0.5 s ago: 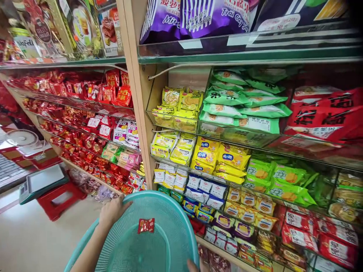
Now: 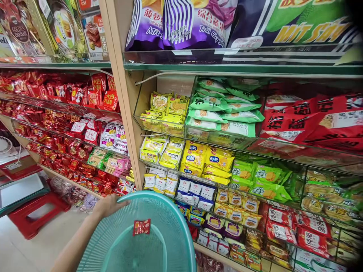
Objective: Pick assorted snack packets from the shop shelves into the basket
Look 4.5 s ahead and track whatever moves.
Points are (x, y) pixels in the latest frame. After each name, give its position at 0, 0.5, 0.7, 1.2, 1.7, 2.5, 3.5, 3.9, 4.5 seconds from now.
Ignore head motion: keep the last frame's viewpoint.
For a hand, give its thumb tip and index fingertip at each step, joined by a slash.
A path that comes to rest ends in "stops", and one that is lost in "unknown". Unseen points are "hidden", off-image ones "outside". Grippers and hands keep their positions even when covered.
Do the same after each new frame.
teal plastic basket: (139, 240) (131, 244) (133, 244) (146, 243) (149, 243) (147, 254) (152, 271) (149, 271) (157, 268)
small red candy packet: (142, 227) (133, 239) (138, 238) (150, 234) (153, 233) (153, 233) (157, 237) (158, 239) hidden
yellow snack packet with blue logo: (192, 158) (192, 158) (192, 158) (192, 158) (191, 158) (181, 176) (136, 248) (141, 245) (146, 243)
left hand: (129, 200)/(119, 205) (122, 208)/(115, 211) (129, 204)/(119, 210) (143, 200)/(134, 204) (148, 199)/(138, 200) (149, 200)/(139, 200) (157, 203)/(148, 201) (160, 204)/(151, 201) (162, 202)/(154, 199)

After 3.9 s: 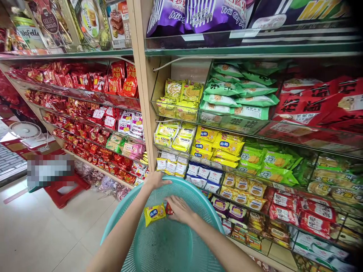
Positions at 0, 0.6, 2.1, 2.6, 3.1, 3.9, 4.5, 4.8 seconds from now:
teal plastic basket: (163, 230) (169, 230) (171, 215) (170, 218) (173, 230) (176, 217) (179, 214) (178, 212)
small red candy packet: (170, 209) hidden (185, 218) (183, 218) (188, 221) (190, 219) stops
yellow snack packet with blue logo: (155, 214) (159, 212) (166, 211) (164, 212) (169, 214) (173, 213) (175, 210) (175, 210)
yellow snack packet with blue logo: (226, 144) (226, 144) (225, 144) (226, 141) (175, 198) (173, 204) (176, 202) (176, 201)
left hand: (171, 182)/(163, 180) (174, 180)/(165, 178) (174, 180)/(166, 177) (171, 181)/(163, 180) (175, 182)/(168, 181) (180, 179)/(173, 178) (186, 178)/(177, 175) (185, 177)/(177, 175)
right hand: (170, 218)/(166, 201) (168, 225)/(161, 201) (230, 147)/(227, 144) (231, 147)/(229, 143) (184, 204)/(180, 197) (178, 205)/(175, 190) (234, 148)/(228, 142) (234, 145)/(226, 138)

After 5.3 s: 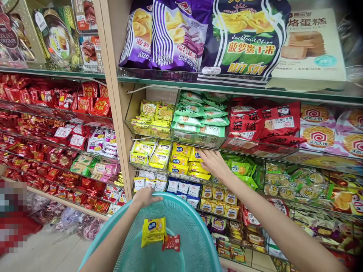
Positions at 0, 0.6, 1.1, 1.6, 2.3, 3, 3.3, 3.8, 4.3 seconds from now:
teal plastic basket: (156, 240) (156, 246) (154, 251) (155, 252) (156, 242) (152, 240) stops
yellow snack packet with blue logo: (154, 227) (154, 226) (147, 236) (149, 236) (151, 234) stops
yellow snack packet with blue logo: (199, 156) (197, 163) (154, 226) (150, 224) stops
right hand: (204, 160)/(199, 152) (201, 171)/(196, 161) (161, 234)/(155, 222) (154, 233)/(150, 220) (156, 225)/(152, 211) (190, 158)/(187, 148) (190, 158)/(187, 147) (187, 158)/(185, 146) (187, 155)/(184, 146)

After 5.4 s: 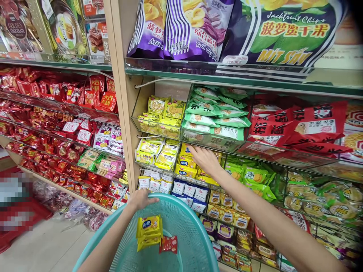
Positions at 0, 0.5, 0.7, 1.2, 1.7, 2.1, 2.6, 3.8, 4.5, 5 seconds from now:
teal plastic basket: (153, 241) (152, 242) (153, 247) (153, 256) (154, 256) (157, 252) (157, 236) (148, 223) (148, 225) (150, 230)
small red candy packet: (168, 244) (169, 246) (169, 246) (171, 251) (172, 253) (175, 252) (173, 250) hidden hidden hidden
yellow snack packet with blue logo: (149, 243) (149, 245) (149, 245) (150, 250) (150, 252) (154, 249) (152, 249) hidden hidden hidden
yellow snack packet with blue logo: (149, 236) (149, 237) (150, 237) (149, 243) (149, 244) (152, 242) (153, 242) hidden hidden hidden
yellow snack packet with blue logo: (149, 225) (149, 226) (150, 225) (149, 231) (148, 237) (152, 235) (152, 234) hidden hidden (147, 243)
yellow snack packet with blue logo: (190, 152) (189, 154) (180, 169) (152, 227) (148, 226) (154, 226) (153, 223) (145, 228) stops
left hand: (158, 198)/(149, 199) (158, 198)/(149, 198) (159, 200)/(151, 198) (160, 201)/(150, 201) (162, 202)/(152, 201) (164, 202)/(155, 199) (161, 201)/(151, 200) (155, 204)/(146, 202) stops
right hand: (196, 156)/(188, 146) (195, 162)/(189, 151) (188, 181)/(180, 168) (158, 239)/(148, 217) (152, 247)/(146, 217) (157, 246)/(151, 215) (188, 168)/(182, 160) (192, 153)/(184, 144) (196, 154)/(185, 145) (192, 160)/(183, 150)

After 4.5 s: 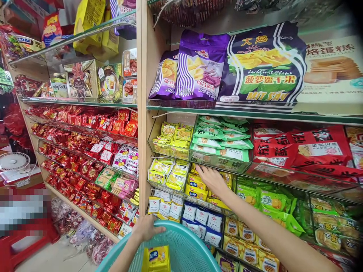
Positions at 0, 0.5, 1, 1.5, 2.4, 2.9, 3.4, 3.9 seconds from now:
teal plastic basket: (159, 252) (160, 259) outside outside outside outside outside outside
yellow snack packet with blue logo: hidden outside (157, 271) outside (162, 270) (164, 268) outside (174, 263)
yellow snack packet with blue logo: (156, 257) (157, 258) (157, 258) (157, 264) (161, 259) (163, 257) (173, 264) (173, 252)
yellow snack packet with blue logo: (196, 169) (196, 173) (178, 215) (158, 251) (161, 246) (162, 244) (171, 250) (172, 240)
left hand: (165, 228)/(156, 225) (166, 228)/(157, 226) (166, 227)/(157, 226) (165, 215)/(157, 230) unknown
right hand: (207, 174)/(196, 165) (203, 180)/(194, 170) (188, 222)/(175, 208) (167, 266)/(157, 246) (174, 244)/(169, 228) (192, 232)/(183, 222) (204, 239)/(196, 230) (227, 192)/(217, 185)

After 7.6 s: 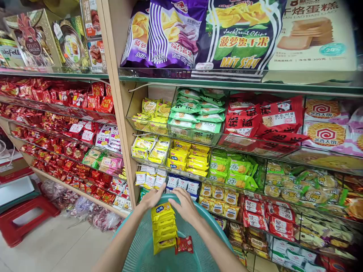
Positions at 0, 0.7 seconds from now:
teal plastic basket: (170, 240) (179, 257)
small red candy packet: (184, 245) (194, 270)
yellow snack packet with blue logo: (164, 246) (172, 269)
yellow snack packet with blue logo: (164, 239) (172, 259)
yellow snack packet with blue logo: (164, 231) (172, 250)
yellow snack packet with blue logo: (164, 224) (171, 242)
yellow snack packet with blue logo: (163, 218) (171, 234)
yellow snack packet with blue logo: (162, 209) (170, 225)
left hand: (164, 186)/(161, 195) (173, 199)/(169, 214)
right hand: (169, 203)/(168, 194) (187, 210)/(185, 207)

